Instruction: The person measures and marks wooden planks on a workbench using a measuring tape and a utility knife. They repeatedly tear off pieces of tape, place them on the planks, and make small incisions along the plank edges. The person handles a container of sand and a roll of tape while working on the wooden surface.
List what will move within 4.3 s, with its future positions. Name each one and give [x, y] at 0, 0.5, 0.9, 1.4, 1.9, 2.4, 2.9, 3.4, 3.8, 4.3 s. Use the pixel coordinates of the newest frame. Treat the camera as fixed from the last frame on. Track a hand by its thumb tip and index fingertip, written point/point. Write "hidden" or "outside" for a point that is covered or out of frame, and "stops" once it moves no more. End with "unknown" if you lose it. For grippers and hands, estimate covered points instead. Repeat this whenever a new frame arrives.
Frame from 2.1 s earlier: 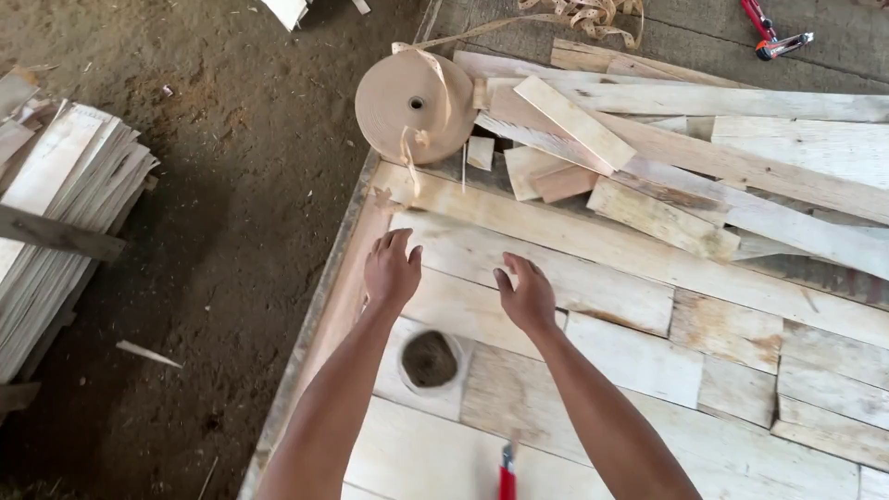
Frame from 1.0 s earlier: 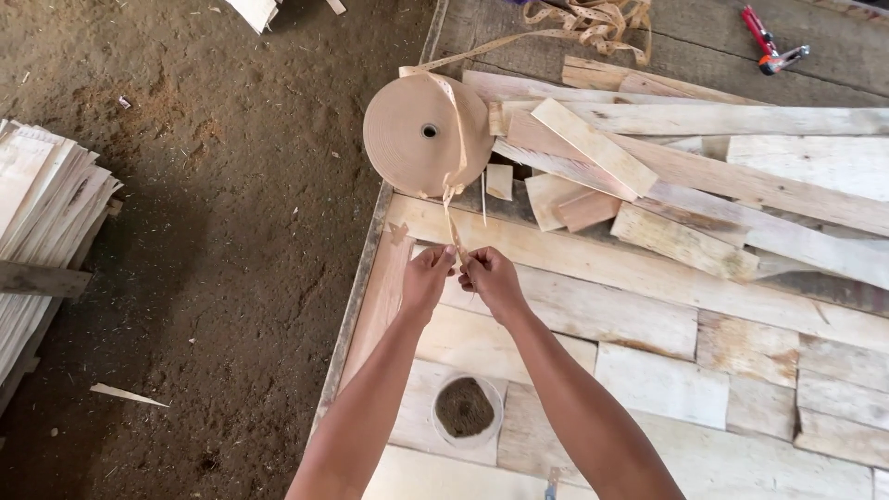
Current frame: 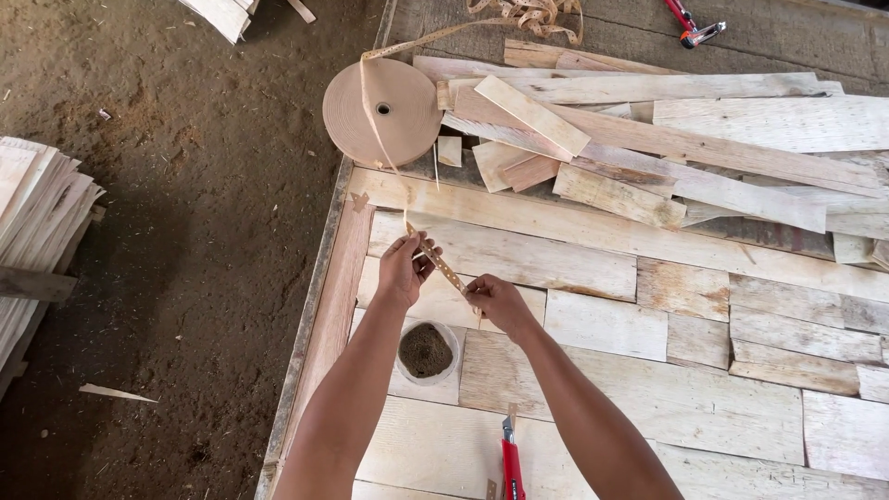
long loose strand of brown paper tape: [388, 158] [404, 159] [399, 164] [398, 165] [384, 178] [382, 201] [382, 193] stops
short strip of brown paper tape: [447, 272] [435, 291] [463, 295] [467, 304] [467, 322] [466, 350] [453, 352] [455, 364] [449, 368] [447, 363]
left hand: [418, 233]/[424, 234] [440, 240]/[443, 238] [442, 242]/[443, 244] [435, 250]/[437, 254] [388, 282]/[379, 286] [386, 305]/[389, 302] [446, 340]/[441, 334] [428, 343]/[435, 340] [434, 351]/[432, 336] [428, 349]/[424, 333]
right hand: [468, 297]/[469, 292] [433, 253]/[435, 253] [439, 252]/[437, 257] [432, 267]/[432, 269] [440, 293]/[448, 287] [453, 312]/[446, 307] [459, 355]/[455, 329] [459, 367]/[457, 364] [451, 377]/[456, 373] [457, 369]/[464, 372]

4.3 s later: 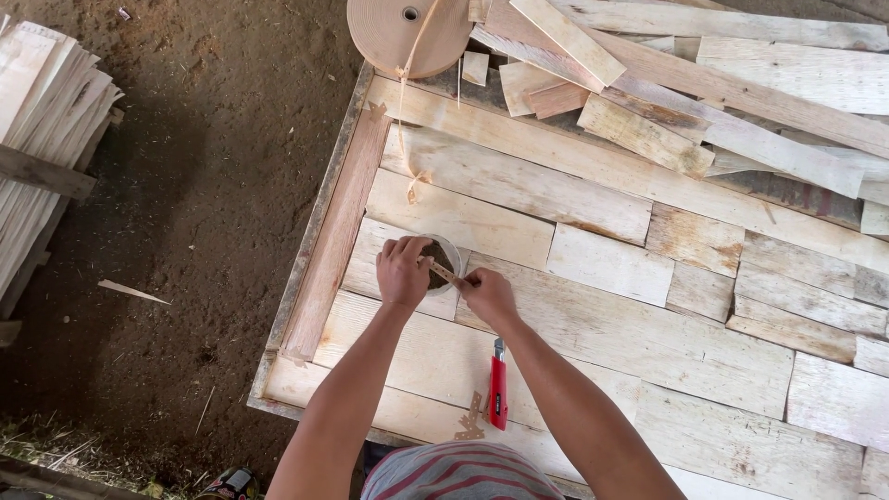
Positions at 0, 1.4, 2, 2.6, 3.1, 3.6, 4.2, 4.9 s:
short strip of brown paper tape: [447, 275] [454, 278] [556, 308] [587, 313] [635, 256] [652, 226] [634, 215] [591, 203]
left hand: [430, 261]/[428, 244] [440, 266]/[400, 231] [515, 286]/[516, 291] [588, 282]/[585, 281] [640, 222]/[638, 221] [659, 192]/[657, 191] [646, 182]/[644, 179] [595, 174]/[593, 173]
right hand: [456, 280]/[462, 285] [463, 286]/[468, 295] [561, 313]/[556, 314] [591, 324]/[585, 326] [639, 261]/[632, 267] [652, 233]/[643, 242] [631, 220]/[622, 229] [594, 208]/[587, 217]

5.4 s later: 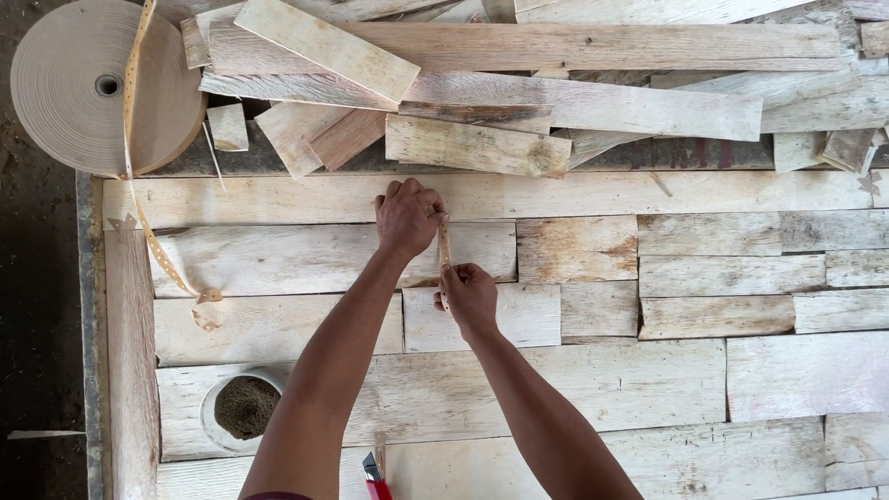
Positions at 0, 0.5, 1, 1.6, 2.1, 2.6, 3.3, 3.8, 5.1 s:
short strip of brown paper tape: [446, 254] [445, 253] [446, 257] [445, 261] [468, 291] [465, 213] [461, 201] [461, 205] [572, 294]
left hand: [441, 217]/[437, 216] [438, 209]/[437, 208] [447, 220]/[437, 207] [449, 229]/[438, 207] [452, 227]/[440, 206] [447, 245]/[439, 207] [443, 248]/[437, 207] [442, 244]/[433, 205] [406, 312]/[402, 294]
right hand: [445, 266]/[443, 275] [446, 269]/[443, 277] [446, 268]/[444, 276] [445, 268]/[444, 276] [465, 285]/[466, 292] [448, 230]/[471, 223] [449, 220]/[472, 214] [450, 231]/[470, 218] [561, 316]/[574, 306]

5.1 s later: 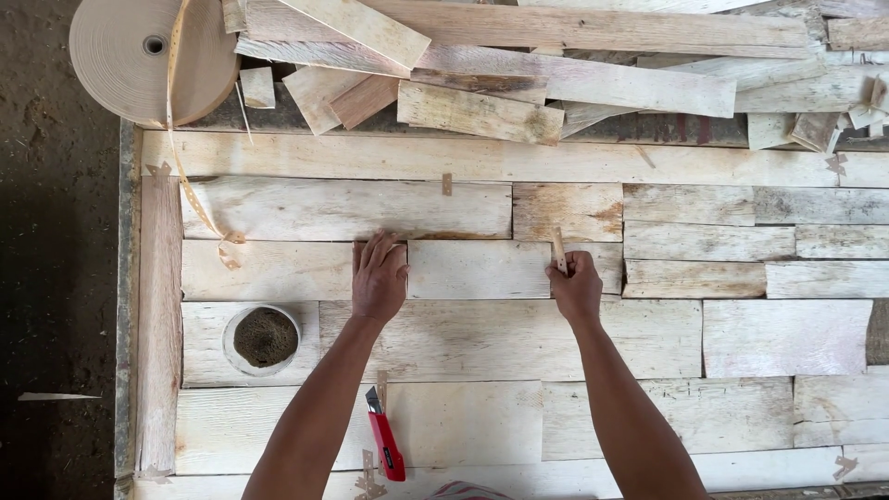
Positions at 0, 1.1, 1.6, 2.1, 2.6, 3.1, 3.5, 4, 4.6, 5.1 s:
short strip of brown paper tape: [560, 253] [558, 255] [556, 254] [556, 254] [556, 255] [561, 253] [556, 273] [429, 391] [361, 469] [354, 454]
left hand: [407, 266]/[404, 249] [411, 266]/[406, 246] [412, 267]/[406, 247] [413, 267]/[406, 247] [413, 266]/[407, 246] [414, 267]/[407, 246] [423, 300]/[419, 281] [415, 404]/[407, 385] [341, 457]/[343, 453] [318, 441]/[320, 436]
right hand: [549, 272]/[561, 264] [546, 273]/[557, 264] [545, 272]/[558, 265] [544, 271]/[557, 264] [544, 270]/[556, 264] [547, 270]/[560, 263] [545, 292]/[558, 288] [432, 405]/[433, 394] [363, 478]/[368, 462] [376, 472]/[381, 469]

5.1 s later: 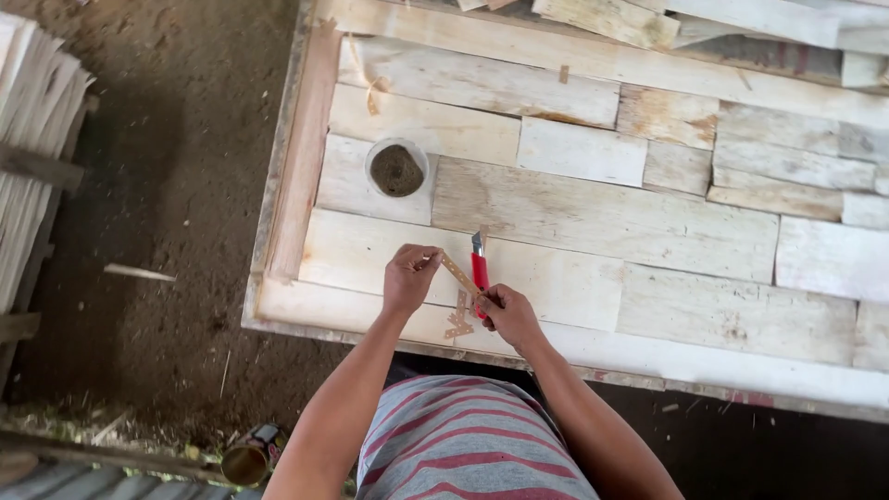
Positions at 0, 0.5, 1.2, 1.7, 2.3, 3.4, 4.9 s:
short strip of brown paper tape: [463, 278] [465, 243] [426, 177] [517, 227] [615, 272] [650, 281] [672, 271]
round plastic container of sand: [396, 169] [396, 169] [399, 173] [484, 223] [578, 261] stops
left hand: [438, 256]/[439, 252] [326, 154]/[317, 158] [374, 185]/[371, 186] [457, 233]/[451, 234] [558, 275]/[550, 274] [589, 330]/[601, 302] [635, 342]/[625, 305]
right hand: [478, 299]/[479, 301] [464, 250]/[464, 251] [420, 202]/[432, 187] [506, 249]/[508, 240] [610, 288]/[606, 285] [648, 302]/[645, 301] [666, 300]/[671, 283]

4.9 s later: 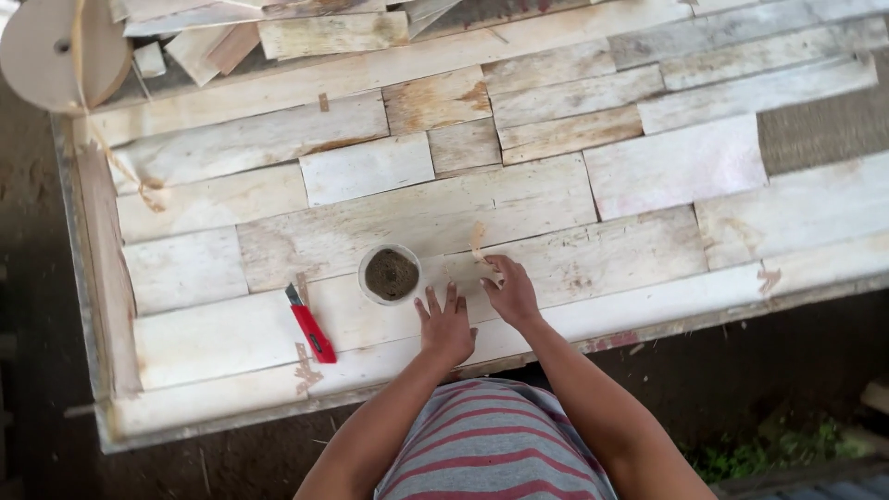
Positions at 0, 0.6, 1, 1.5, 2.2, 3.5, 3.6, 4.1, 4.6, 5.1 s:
short strip of brown paper tape: [481, 250] [473, 230] [470, 231] [471, 229] [473, 228] [338, 237] [336, 238] [334, 247] stops
red utility knife: [311, 328] [311, 328] [311, 328] [311, 328] [311, 328] [311, 328] [315, 328] [316, 319] [413, 284] [637, 272]
left hand: [473, 330]/[459, 296] [522, 320]/[471, 294] [523, 320]/[471, 294] [524, 320]/[471, 293] [521, 320]/[470, 292] [285, 275]/[277, 270] [298, 286]/[284, 286] [303, 303]/[300, 309] [411, 273]/[406, 272] [558, 311]/[541, 259]
right hand: [483, 281]/[486, 261] [507, 265]/[499, 248] [505, 257]/[498, 242] [502, 247]/[500, 237] [501, 244]/[500, 235] [351, 232]/[351, 229] [352, 231]/[352, 228] [359, 231]/[362, 219] [408, 305]/[417, 284] [624, 275]/[633, 274]

